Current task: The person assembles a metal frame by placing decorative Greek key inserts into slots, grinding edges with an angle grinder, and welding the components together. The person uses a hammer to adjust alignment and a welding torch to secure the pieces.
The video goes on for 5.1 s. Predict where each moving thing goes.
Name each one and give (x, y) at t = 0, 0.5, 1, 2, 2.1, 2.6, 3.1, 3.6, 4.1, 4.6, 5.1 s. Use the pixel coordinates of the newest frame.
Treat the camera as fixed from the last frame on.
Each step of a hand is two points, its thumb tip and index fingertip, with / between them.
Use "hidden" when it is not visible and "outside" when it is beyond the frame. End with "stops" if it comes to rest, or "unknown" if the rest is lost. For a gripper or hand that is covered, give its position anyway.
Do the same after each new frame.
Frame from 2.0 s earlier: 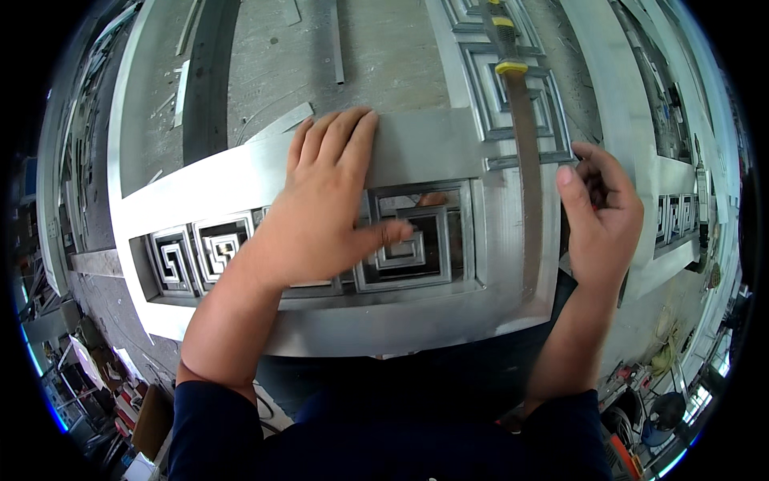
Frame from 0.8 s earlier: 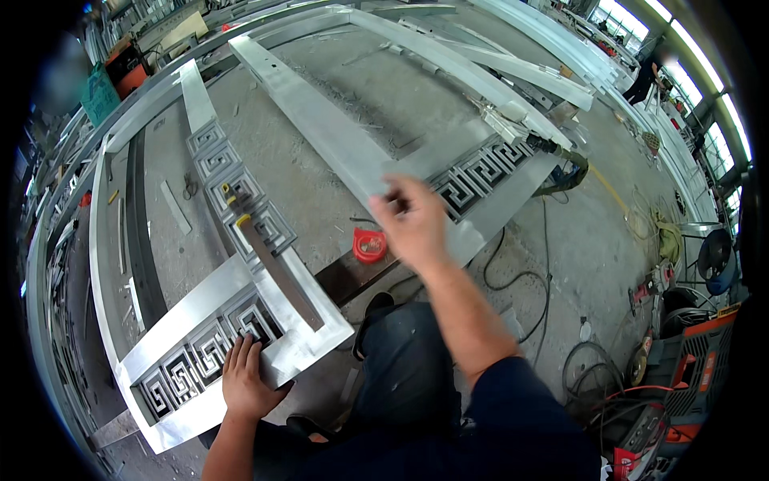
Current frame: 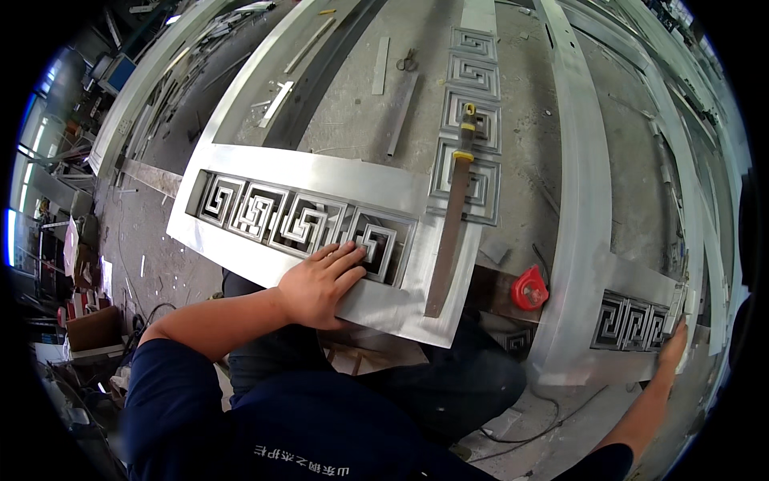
flat metal file with yellow-grey handle: (459, 185) (459, 185) (459, 185) (459, 185) (459, 185) (459, 185) (459, 185) (459, 185) (459, 185) (474, 196) (485, 380)
silver laser welding gun: (685, 307) (648, 450) (194, 410) (300, 291) (304, 292) (316, 310) (604, 268) (595, 272) (564, 296) stops
left hand: (348, 320)/(362, 269) (374, 318)/(388, 264) (382, 317)/(392, 264) (388, 318)/(395, 270) (390, 319)/(397, 271) (389, 318)/(396, 271) (387, 326)/(395, 274) (383, 319)/(386, 272) stops
right hand: (674, 334)/(685, 313) (643, 426)/(648, 415) (473, 425)/(484, 413) (439, 323)/(447, 300) (440, 324)/(449, 300) (453, 339)/(458, 312) (608, 301)/(622, 296) (584, 280)/(607, 290) (569, 222)/(587, 218) (476, 140)/(498, 145) (570, 448)/(566, 377)

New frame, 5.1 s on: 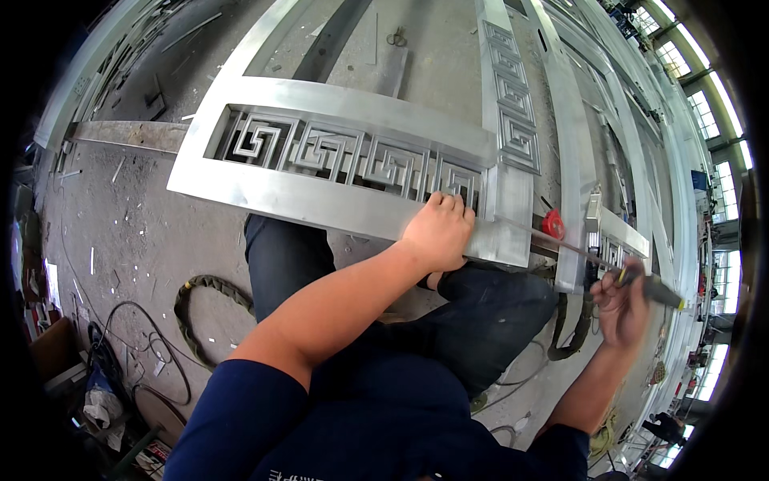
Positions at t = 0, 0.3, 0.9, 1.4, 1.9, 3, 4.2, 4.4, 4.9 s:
flat metal file with yellow-grey handle: (594, 259) (559, 286) (499, 275) (486, 261) (489, 253) (494, 246) (557, 239) (554, 177) (518, 165)
left hand: (458, 257)/(457, 216) (457, 255)/(458, 214) (457, 254)/(456, 211) (452, 256)/(444, 207) (452, 255)/(445, 208) (451, 253)/(444, 206) (450, 257)/(444, 209) (457, 253)/(456, 203) (455, 257)/(453, 207)
right hand: (647, 283)/(624, 253) (584, 341)/(576, 291) (493, 325)/(495, 292) (493, 307)/(480, 280) (498, 297)/(482, 267) (505, 292)/(484, 267) (576, 294)/(553, 242) (536, 224)/(551, 187) (508, 202)/(527, 178)

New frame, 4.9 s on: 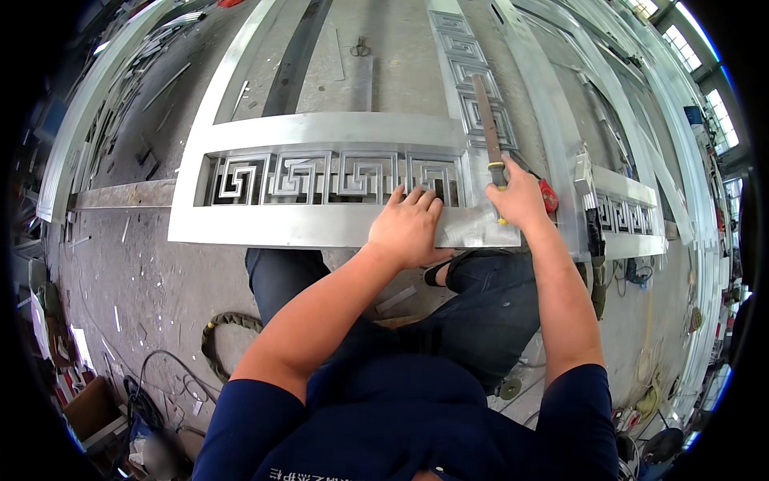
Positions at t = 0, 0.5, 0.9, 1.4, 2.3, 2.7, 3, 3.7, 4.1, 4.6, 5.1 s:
silver laser welding gun: (584, 176) (584, 176) (584, 176) (584, 176) (584, 176) (584, 176) (583, 175) (552, 221) (492, 207) (470, 197) (469, 195)
left hand: (447, 250)/(434, 201) (428, 255)/(422, 201) (417, 262)/(417, 210) (419, 267)/(419, 215) (418, 266)/(418, 214) (416, 260)/(416, 209) (419, 255)/(411, 210) (422, 252)/(409, 206) (426, 252)/(415, 205) stops
right hand: (490, 184)/(506, 154) (464, 247)/(468, 201) (465, 253)/(454, 200) (455, 247)/(449, 210) (532, 138)/(538, 131) (611, 213)/(612, 207) (587, 207)/(595, 185) (580, 238)/(587, 215) (542, 220)/(541, 197) (527, 211)/(520, 192) (523, 209)/(517, 189)

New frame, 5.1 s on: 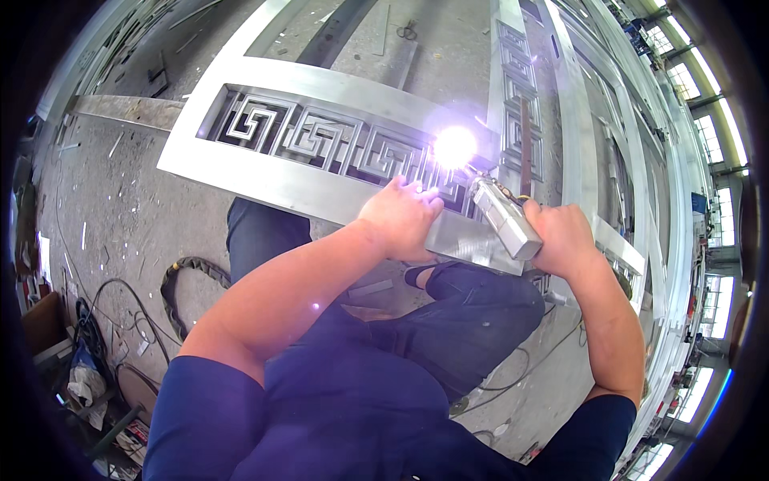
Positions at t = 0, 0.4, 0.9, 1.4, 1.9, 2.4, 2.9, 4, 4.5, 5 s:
silver laser welding gun: (505, 216) (506, 216) (514, 218) (541, 230) (473, 205) (450, 194) (520, 196) (435, 184) (439, 187) (449, 188)
left hand: (428, 258)/(430, 207) (428, 257)/(428, 206) (427, 256)/(429, 204) (426, 256)/(428, 206) (431, 256)/(431, 205) (433, 258)/(437, 203) (405, 250)/(399, 189) stops
right hand: (535, 241)/(536, 221) (536, 239)/(538, 220) (539, 243)/(543, 224) (551, 263)/(562, 236) (517, 233)/(518, 207) (495, 230)/(497, 204) (534, 249)/(539, 218) (480, 225)/(483, 205) (472, 231)/(480, 209) (480, 233)/(490, 210)

